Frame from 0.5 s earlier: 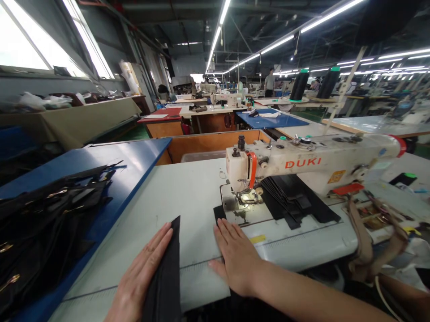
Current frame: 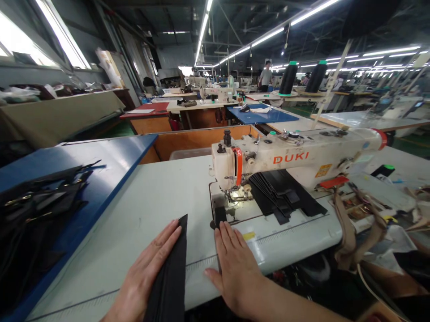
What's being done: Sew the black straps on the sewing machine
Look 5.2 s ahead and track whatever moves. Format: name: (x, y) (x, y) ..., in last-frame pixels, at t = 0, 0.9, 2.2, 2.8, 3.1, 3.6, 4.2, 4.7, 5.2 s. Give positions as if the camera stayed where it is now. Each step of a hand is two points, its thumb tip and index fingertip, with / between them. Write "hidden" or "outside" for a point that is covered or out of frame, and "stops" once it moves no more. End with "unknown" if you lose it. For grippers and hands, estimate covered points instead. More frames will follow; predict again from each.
black zippered fabric panel: (169, 282) (218, 264) (219, 256) (220, 256) (221, 256) (221, 261) (223, 272) (223, 263) (225, 251)
narrow black strap: (223, 258) (228, 247) (230, 236) (230, 236) (231, 237) (231, 241) (233, 253) (232, 248) (235, 241)
left hand: (168, 263)/(179, 232) (211, 244)/(228, 223) (211, 243)/(228, 221) (212, 242)/(229, 222) (213, 240)/(231, 222) (211, 247)/(230, 223) (213, 258)/(229, 224) (212, 249)/(228, 225) (216, 235)/(230, 220)
right hand: (200, 271)/(215, 231) (217, 253)/(212, 234) (230, 260)/(217, 244) (231, 262)/(216, 245) (232, 261)/(216, 245) (238, 284)/(222, 249) (230, 233)/(226, 234) (228, 232)/(227, 233) (231, 225)/(229, 227)

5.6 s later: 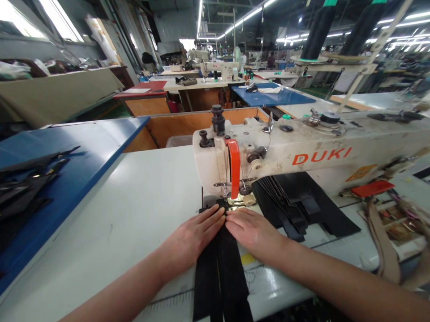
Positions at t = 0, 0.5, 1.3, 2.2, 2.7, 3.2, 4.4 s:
black zippered fabric panel: (219, 258) (220, 250) (220, 255) (219, 260) (218, 259) (218, 258) (217, 284)
narrow black strap: (233, 249) (235, 245) (234, 256) (233, 258) (232, 259) (231, 253) (226, 256)
left hand: (210, 236)/(229, 220) (211, 234)/(231, 215) (209, 315)/(238, 293) outside/(240, 299) outside/(240, 305) (225, 225)/(226, 209) (215, 255)/(222, 231)
right hand: (229, 227)/(227, 229) (230, 224)/(226, 223) (238, 229)/(224, 225) outside/(240, 317) outside/(238, 309) (243, 292)/(230, 288) (227, 302)/(219, 282)

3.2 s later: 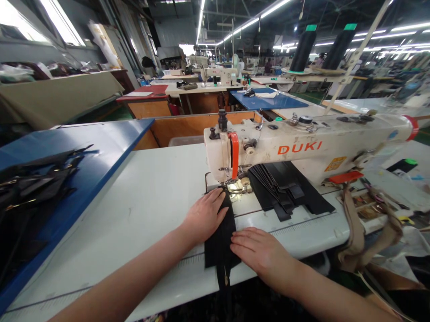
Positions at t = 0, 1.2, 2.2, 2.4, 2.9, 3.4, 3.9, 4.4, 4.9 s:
black zippered fabric panel: (220, 231) (220, 249) (217, 258) (217, 261) (214, 262) (214, 252) (215, 247) (220, 233) (221, 229)
narrow black strap: (230, 227) (227, 229) (225, 239) (227, 245) (227, 251) (227, 248) (229, 243) (233, 233) (234, 230)
left hand: (225, 207)/(226, 196) (218, 228)/(223, 212) (218, 229)/(224, 214) (219, 226)/(224, 213) (217, 222)/(226, 212) (222, 202)/(218, 202) (222, 199)/(219, 198) unknown
right hand: (240, 251)/(230, 250) (227, 259)/(221, 248) (227, 261)/(220, 246) (227, 259)/(220, 245) (226, 232)/(222, 228) (227, 230)/(222, 230) (226, 230)/(222, 228) (229, 214)/(225, 212) (228, 211)/(224, 208)

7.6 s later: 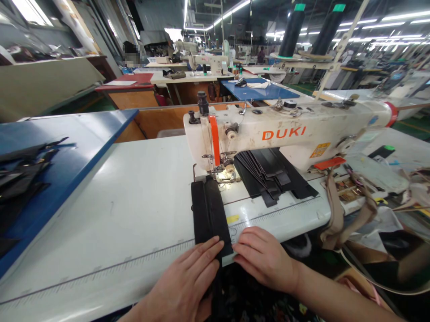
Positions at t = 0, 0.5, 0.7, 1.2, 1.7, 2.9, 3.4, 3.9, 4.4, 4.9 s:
black zippered fabric panel: (209, 216) (209, 217) (209, 216) (209, 216) (209, 215) (208, 217) (205, 199) (203, 181) (201, 178) (170, 217)
narrow black strap: (221, 215) (222, 215) (221, 214) (221, 214) (221, 213) (220, 214) (216, 198) (207, 201) (197, 206) (183, 211)
left hand: (209, 282)/(223, 271) (203, 275)/(232, 250) (206, 275)/(231, 250) (205, 275)/(228, 250) (217, 271)/(228, 253) (216, 266)/(226, 251) (210, 238)/(224, 225) (209, 198)/(219, 195) (206, 186)/(214, 183) (182, 268)/(197, 244)
right hand: (238, 259)/(232, 252) (237, 255)/(231, 253) (236, 255)/(231, 255) (238, 256)/(230, 257) (237, 258)/(231, 257) (237, 251)/(228, 250) (226, 225)/(222, 223) (219, 195)/(218, 195) (223, 192)/(223, 196) (204, 212)/(203, 229)

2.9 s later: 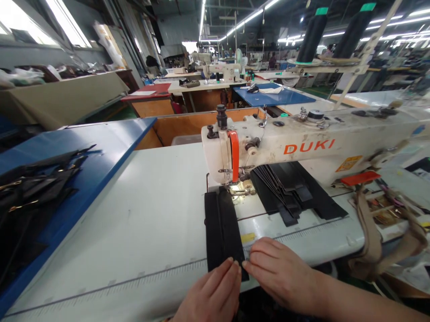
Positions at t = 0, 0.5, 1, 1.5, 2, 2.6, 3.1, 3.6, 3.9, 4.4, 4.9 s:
black zippered fabric panel: (222, 233) (219, 213) (218, 193) (216, 189) (185, 234) outside (201, 313) outside outside outside (198, 318)
narrow black strap: (235, 230) (231, 212) (222, 216) (212, 222) (198, 229) hidden hidden hidden hidden hidden hidden
left hand: (232, 294)/(242, 275) (226, 260)/(240, 244) (224, 213)/(234, 208) (220, 198)/(228, 194) (197, 295)/(213, 267) outside/(197, 318) outside/(230, 294) (196, 303)/(203, 256) outside/(215, 318) outside/(199, 292) (177, 289)/(200, 287)
right hand: (255, 277)/(245, 274) (242, 244)/(237, 241) (234, 208)/(233, 208) (238, 206)/(238, 209) (219, 228)/(218, 247) outside (236, 311)/(227, 274) (208, 301)/(202, 300) (210, 288)/(203, 297) (205, 281)/(204, 295) (203, 275)/(207, 293)

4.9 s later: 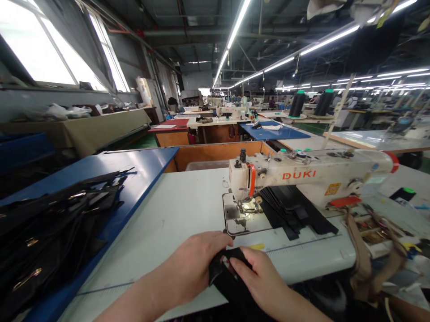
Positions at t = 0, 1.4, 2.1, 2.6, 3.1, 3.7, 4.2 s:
black zippered fabric panel: (232, 282) (234, 271) (225, 268) (225, 270) (223, 280) (213, 278) (214, 266)
narrow black strap: hidden hidden hidden (295, 209) (275, 226) (241, 257) (239, 258)
left hand: (220, 258)/(233, 260) (208, 262)/(236, 246) (214, 255)/(231, 245) (215, 257)/(232, 249) (215, 258)/(231, 251) (208, 260)/(222, 245) (209, 262)/(222, 244)
right hand: (232, 258)/(235, 273) (235, 224)/(224, 239) (279, 200)/(280, 197) (293, 195)/(291, 190) unknown

